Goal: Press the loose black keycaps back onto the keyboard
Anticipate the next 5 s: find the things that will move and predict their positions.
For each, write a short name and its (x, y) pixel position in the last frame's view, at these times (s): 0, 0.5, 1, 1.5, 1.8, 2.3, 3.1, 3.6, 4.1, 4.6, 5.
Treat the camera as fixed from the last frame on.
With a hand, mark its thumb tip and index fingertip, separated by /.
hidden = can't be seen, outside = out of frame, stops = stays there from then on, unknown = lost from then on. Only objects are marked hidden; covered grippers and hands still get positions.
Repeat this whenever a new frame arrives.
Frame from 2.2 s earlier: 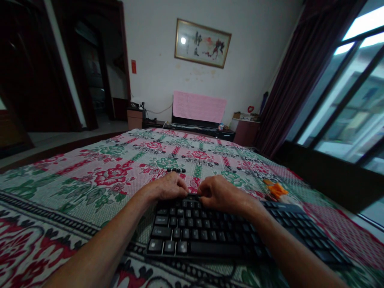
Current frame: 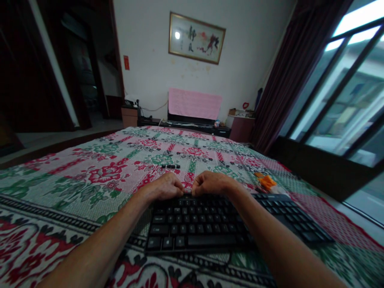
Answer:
black keycap: (178, 166) (178, 166) (179, 166) (183, 190) (182, 192) (181, 193) (181, 194) (182, 195) (182, 194) (182, 195) (183, 192)
left hand: (181, 195)/(178, 201) (178, 194)/(179, 195) (171, 194)/(172, 197) (171, 194)/(171, 197) (171, 194)/(172, 197) (170, 195)/(171, 198) (171, 194)/(172, 197) (171, 195)/(172, 199) (171, 195)/(172, 199) (172, 195)/(171, 200) (175, 192)/(173, 197)
right hand: (196, 194)/(196, 195) (190, 172)/(186, 172) (182, 167)/(181, 169) (194, 194)/(189, 195) (192, 194)/(192, 198) (188, 193)/(189, 196) (188, 193)/(189, 195) (189, 194)/(188, 196) (190, 194)/(190, 196) (190, 195)/(188, 196) (188, 187)/(189, 191)

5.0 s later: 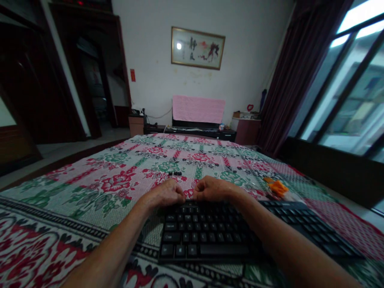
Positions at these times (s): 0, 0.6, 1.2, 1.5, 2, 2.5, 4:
black keycap: (179, 174) (179, 174) (190, 188) (189, 187) (190, 188) (191, 190) (191, 198)
left hand: (183, 201)/(181, 206) (184, 199)/(181, 204) (190, 187)/(182, 194) (187, 188)/(180, 195) (188, 190)/(179, 196) (191, 191)/(183, 198) (188, 199)/(185, 204)
right hand: (195, 195)/(197, 200) (182, 176)/(182, 178) (194, 191)/(192, 188) (204, 201)/(203, 200) (202, 198)/(200, 197) (197, 188)/(193, 190) (197, 199)/(201, 201)

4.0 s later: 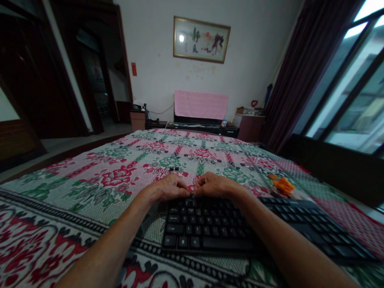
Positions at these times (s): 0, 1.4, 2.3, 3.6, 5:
black keycap: (177, 169) (177, 169) (177, 169) (177, 168) (186, 195)
right hand: (200, 195)/(203, 197) (199, 195)/(199, 197) (200, 197)/(197, 198) (183, 169)/(179, 168) (191, 198)/(191, 198)

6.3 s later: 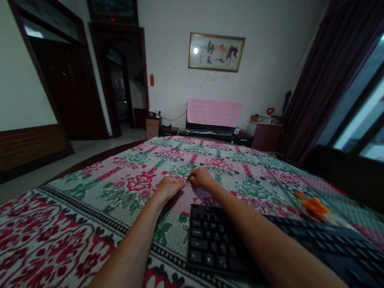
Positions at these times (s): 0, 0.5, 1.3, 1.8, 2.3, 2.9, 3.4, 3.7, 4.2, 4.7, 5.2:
black keycap: (190, 178) (197, 201) (195, 208) stops
left hand: (186, 185)/(182, 191) (191, 198)/(188, 201) (193, 206)/(189, 208) (193, 207)/(189, 209) (194, 208)/(190, 208) (196, 208)/(194, 208) stops
right hand: (192, 179)/(190, 179) (204, 204)/(201, 207) (201, 208)/(203, 212) (200, 210)/(200, 209) (203, 207)/(205, 211) stops

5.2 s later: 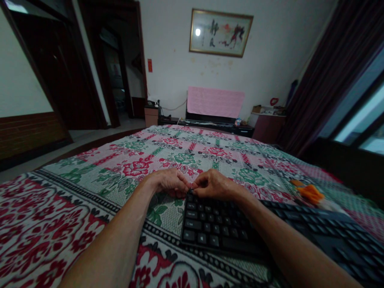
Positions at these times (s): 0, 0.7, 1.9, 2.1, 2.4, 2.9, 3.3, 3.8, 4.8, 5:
black keycap: (190, 191) (190, 193) (191, 194) (189, 191) (193, 187) (194, 184) (193, 185) (192, 186) (194, 189) (194, 189)
left hand: (189, 191)/(191, 191) (190, 191)/(189, 192) (189, 193)/(187, 194) (187, 192)/(187, 195) (190, 194)/(185, 198) (190, 189)/(189, 193) (189, 190)/(189, 194) (190, 190)/(190, 194) (193, 190)/(190, 192) (192, 189)/(191, 189)
right hand: (199, 191)/(198, 196) (199, 193)/(199, 197) (198, 193)/(197, 197) (197, 191)/(198, 195) (199, 184)/(204, 191) (202, 182)/(201, 187) (199, 184)/(198, 187) (200, 186)/(197, 188) (201, 188)/(202, 193) (201, 188)/(200, 192)

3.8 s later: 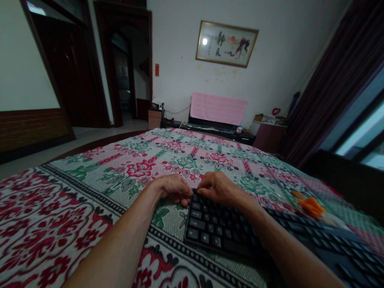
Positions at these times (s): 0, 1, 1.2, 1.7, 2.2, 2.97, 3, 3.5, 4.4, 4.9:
black wired keyboard: (286, 239) (286, 239) (286, 239) (286, 239) (286, 239) (286, 239) (286, 239) (273, 242) (276, 220) (294, 235)
left hand: (193, 195)/(192, 199) (195, 195)/(192, 197) (194, 194)/(193, 194) (195, 194)/(194, 195) (196, 193)/(195, 194) (196, 197)/(193, 200) (195, 197)/(193, 200) (197, 193)/(191, 201) (202, 191)/(193, 185) (225, 283)/outside
right hand: (203, 192)/(199, 193) (203, 194)/(204, 199) (203, 194)/(202, 197) (203, 194)/(202, 199) (213, 178)/(207, 182) (322, 241)/(300, 215) (332, 258)/(303, 218) outside/(285, 212) (292, 265)/(274, 199) outside/(243, 243)

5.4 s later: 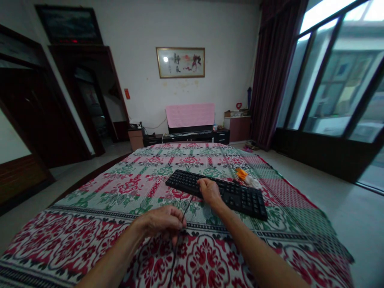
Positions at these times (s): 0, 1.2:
left hand: (181, 226)/(186, 225) (182, 190)/(187, 194)

